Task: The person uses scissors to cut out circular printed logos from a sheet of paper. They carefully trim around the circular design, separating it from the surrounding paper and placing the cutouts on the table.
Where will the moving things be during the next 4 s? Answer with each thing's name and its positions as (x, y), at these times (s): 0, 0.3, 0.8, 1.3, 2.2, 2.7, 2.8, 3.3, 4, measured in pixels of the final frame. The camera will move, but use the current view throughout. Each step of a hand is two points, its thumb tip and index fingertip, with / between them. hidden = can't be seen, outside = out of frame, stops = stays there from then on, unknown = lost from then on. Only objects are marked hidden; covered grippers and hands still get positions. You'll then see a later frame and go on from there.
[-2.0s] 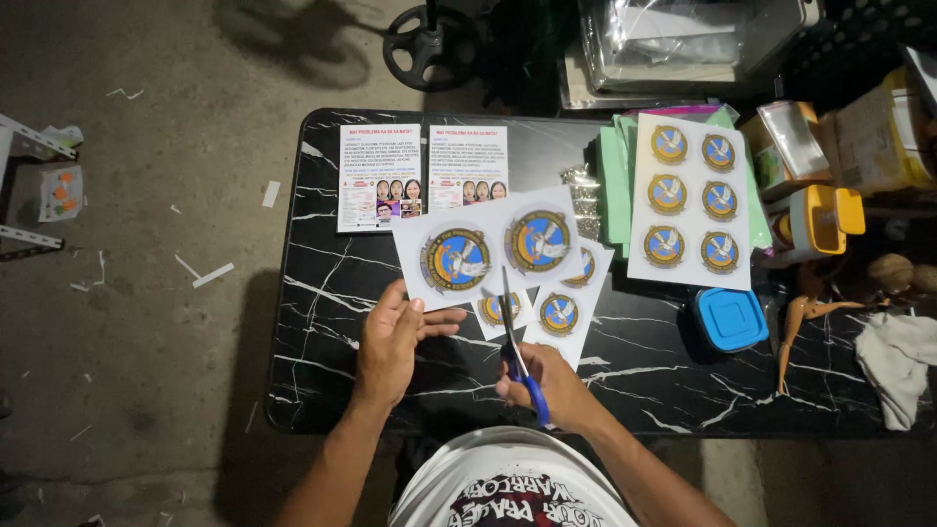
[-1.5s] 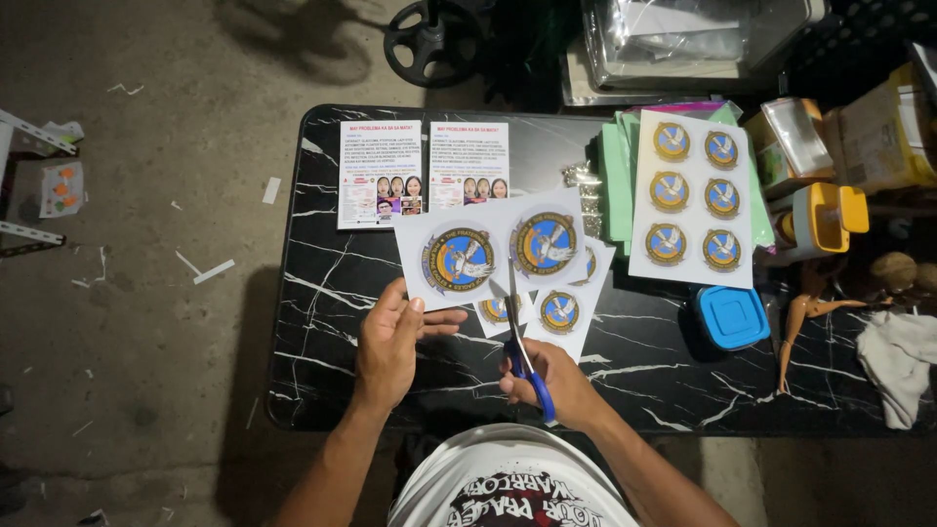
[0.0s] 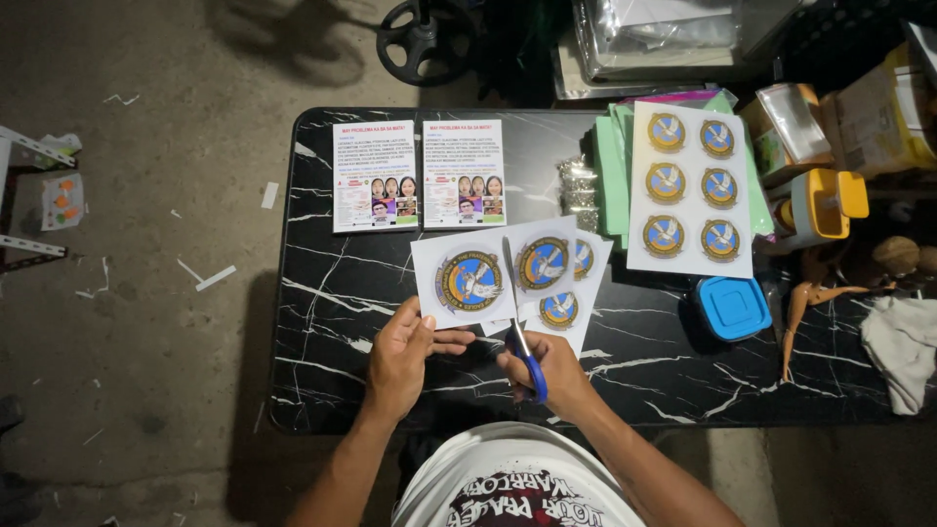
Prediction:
blue-handled scissors: (518, 329) (509, 321) (505, 319) (606, 265) (649, 291) (530, 359) (520, 359) (525, 344) (530, 336)
short paper piece with eagle logo print: (483, 272) (463, 290) (448, 298) (465, 299) (462, 307) (459, 315) stops
long paper strip with eagle logo print: (559, 307) (559, 307) (559, 307) (559, 307) (535, 275) (430, 242) (438, 248) (456, 259) (462, 280)
square eagle logo cutout: hidden (529, 279) (502, 291) (502, 291) (502, 291) (502, 291) (502, 291) hidden hidden
left hand: (429, 314)/(450, 304) (430, 321)/(447, 308) (422, 323)/(433, 315) (452, 331)/(432, 308) (558, 367)/(549, 314) (428, 281)/(446, 249) (437, 289)/(462, 265) (450, 302)/(466, 283) (463, 316)/(475, 317)
right hand: (499, 360)/(511, 369) (488, 344)/(491, 352) (490, 343)/(494, 353) (586, 292)/(611, 289) (615, 301)/(617, 323) (516, 410)/(522, 391) (503, 414)/(510, 392) (506, 394)/(514, 387) (509, 385)/(516, 378)

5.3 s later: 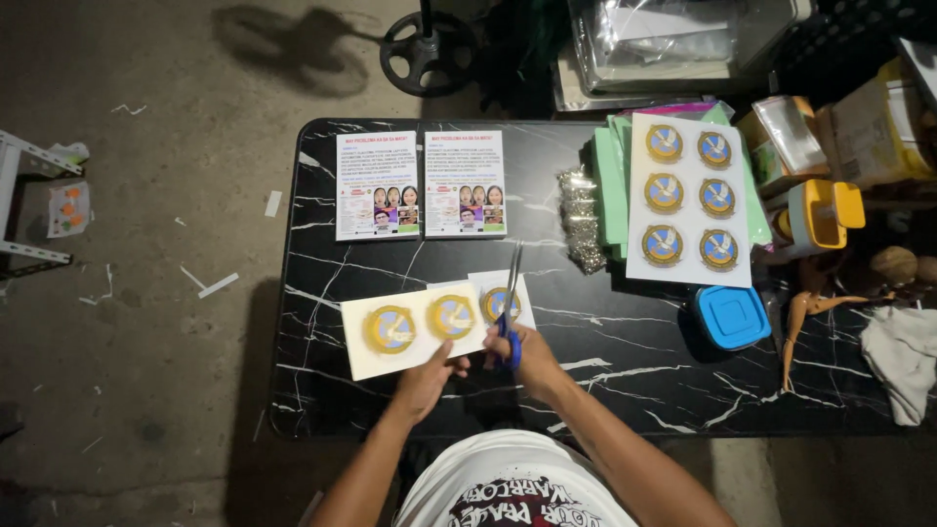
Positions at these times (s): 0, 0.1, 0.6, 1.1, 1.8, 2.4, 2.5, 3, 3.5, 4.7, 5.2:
blue-handled scissors: (508, 309) (518, 302) (521, 369) (502, 358) (512, 351) (513, 353) (511, 346) (491, 335) (560, 296) (543, 390) (555, 380)
long paper strip with eagle logo print: (416, 325) (425, 326) (433, 268) (475, 269) (490, 285) (485, 294) (462, 307) (444, 310) (481, 334) (485, 313) (489, 324)
square eagle logo cutout: hidden hidden hidden hidden hidden hidden (534, 288) (506, 299) (506, 299) hidden hidden
left hand: (447, 342)/(455, 332) (452, 343)/(458, 332) (408, 308)/(433, 297) (445, 312)/(463, 302) (460, 323)/(479, 321) (465, 332)/(482, 322) (466, 333)/(480, 320) (447, 329)/(459, 322) (474, 366)/(488, 349) (507, 366)/(516, 352) (510, 376)/(519, 364)
right hand: (486, 340)/(486, 340) (498, 333)/(498, 330) (506, 409)/(515, 397) (486, 407)/(497, 399) (493, 397)/(505, 400) (494, 386)/(508, 396) (491, 380)/(503, 388) (481, 355)/(491, 368) (524, 333)/(526, 326) (516, 460)/(519, 428) (528, 457)/(522, 414)

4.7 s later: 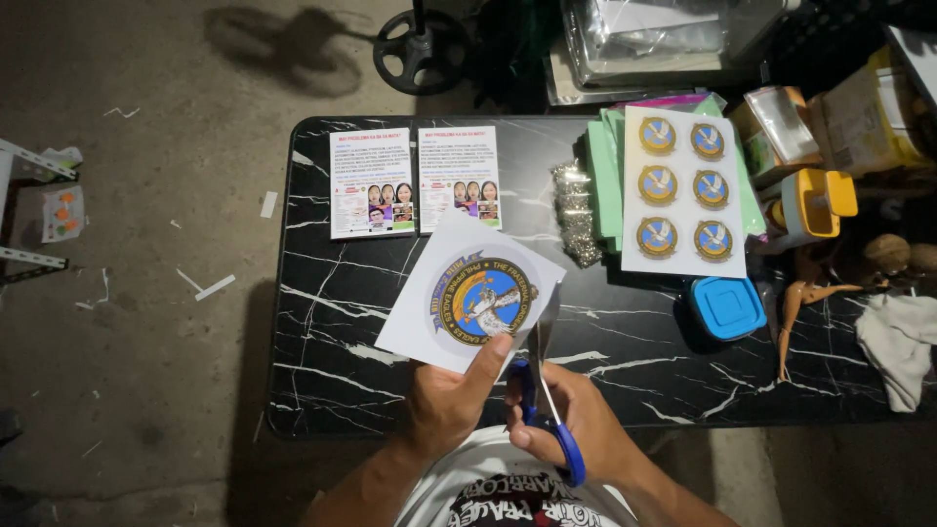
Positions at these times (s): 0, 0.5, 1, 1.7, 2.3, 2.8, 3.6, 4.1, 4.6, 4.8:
blue-handled scissors: (537, 370) (549, 360) (551, 360) (554, 365) (555, 365) (558, 366) (564, 367) stops
long paper strip with eagle logo print: (480, 300) (485, 310) (493, 315) (496, 317) (495, 318) (495, 318) (501, 318) stops
left hand: (501, 346)/(510, 333) (504, 355)/(513, 344) (514, 353)/(519, 341) (520, 353)/(527, 348) (517, 356)/(525, 342) (513, 358)/(519, 344) (513, 360)/(512, 324) (515, 364)/(519, 343) stops
right hand: (511, 438)/(515, 408) (523, 435)/(517, 394) (523, 432)/(520, 400) (522, 422)/(523, 402) (527, 419)/(521, 394) (534, 420)/(537, 412) (540, 429)/(545, 417) (550, 421)/(546, 403) (554, 424)/(560, 414) (557, 423)/(565, 415)

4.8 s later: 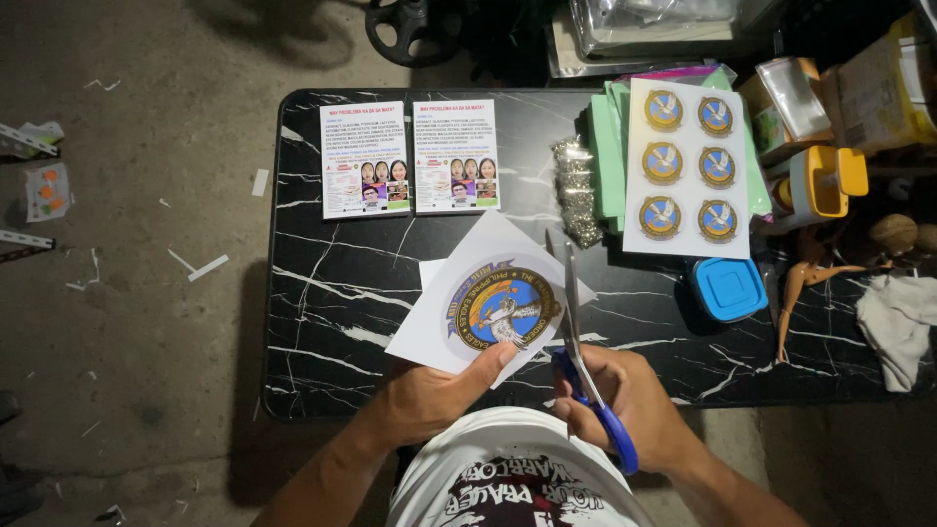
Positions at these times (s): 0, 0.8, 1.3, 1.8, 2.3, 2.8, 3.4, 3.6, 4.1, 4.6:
blue-handled scissors: (572, 348) (581, 356) (547, 352) (534, 353) (541, 353) (546, 353) (557, 357) (558, 358) (565, 359) (545, 367)
long paper strip with eagle logo print: (501, 307) (495, 312) (492, 291) (488, 309) (490, 309) (485, 312) (483, 312) (483, 313) (482, 316) (471, 311)
left hand: (511, 352)/(516, 326) (501, 356)/(504, 322) (531, 416)/(522, 334) (503, 333)/(507, 316) (505, 336)/(508, 317) (501, 337)/(507, 314) (498, 344)/(501, 323) (497, 345)/(498, 321) (496, 353)/(496, 325) (508, 359)/(506, 334)
right hand: (558, 407)/(566, 399) (576, 415)/(587, 408) (527, 400)/(536, 400) (513, 411)/(513, 394) (518, 407)/(520, 394) (532, 413)/(536, 407) (546, 415)/(555, 411) (549, 416)/(559, 412) (562, 415)/(572, 414) (534, 424)/(541, 419)

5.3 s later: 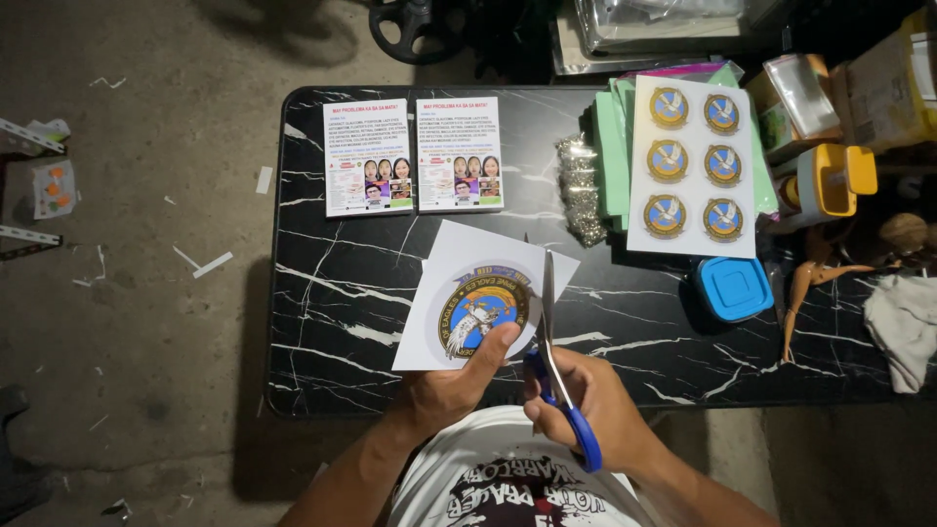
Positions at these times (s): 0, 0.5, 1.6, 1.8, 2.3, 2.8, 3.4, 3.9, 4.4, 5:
blue-handled scissors: (545, 347) (555, 353) (574, 360) (577, 359) (529, 362) (542, 343) (548, 346) (556, 352) (566, 353) (580, 358)
long paper strip with eagle logo print: (483, 313) (480, 313) (476, 318) (473, 317) (467, 297) (480, 305) (478, 309) (476, 310) stops
left hand: (511, 337)/(505, 314) (510, 339)/(506, 312) (502, 349)/(500, 318) (500, 346)/(499, 314) (501, 317)/(501, 309) (510, 330)/(511, 311) (509, 333)/(508, 310) (506, 337)/(505, 313) (504, 341)/(501, 312) (500, 348)/(501, 323)
right hand: (527, 409)/(532, 396) (545, 411)/(549, 405) (577, 421)/(591, 409) (586, 426)/(594, 410) (512, 423)/(518, 420) (521, 407)/(522, 388) (534, 408)/(537, 397) (541, 409)/(548, 399) (560, 408)/(572, 403) (584, 419)/(599, 404)

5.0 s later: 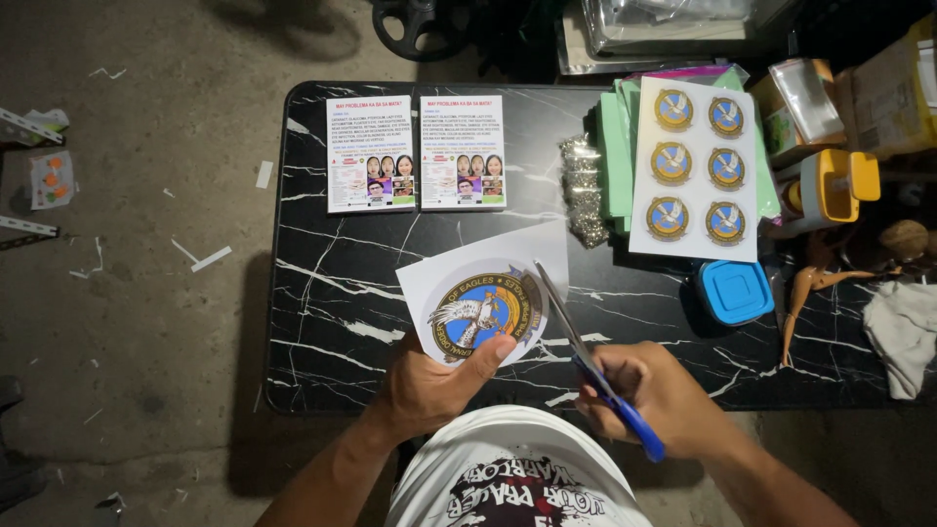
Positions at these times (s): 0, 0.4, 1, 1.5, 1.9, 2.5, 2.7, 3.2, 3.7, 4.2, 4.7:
blue-handled scissors: (583, 357) (590, 359) (534, 355) (544, 346) (549, 346) (563, 351) (567, 353) (572, 355) (557, 361) (538, 348) (545, 348)
left hand: (504, 346)/(505, 321) (495, 350)/(501, 325) (493, 318)/(494, 309) (502, 324)/(505, 312) (501, 327)/(503, 310) (500, 332)/(503, 314) (498, 334)/(501, 328) (494, 340)/(500, 329) (517, 357)/(504, 304) (501, 325)/(506, 311) (506, 326)/(511, 310)
right hand: (587, 419)/(601, 404) (596, 422)/(611, 405) (514, 417)/(522, 411) (525, 406)/(526, 393) (534, 407)/(541, 397) (555, 410)/(568, 404) (563, 408)/(573, 404) (572, 416)/(585, 409) (543, 418)/(550, 412) (516, 411)/(522, 399) (526, 408)/(530, 401)

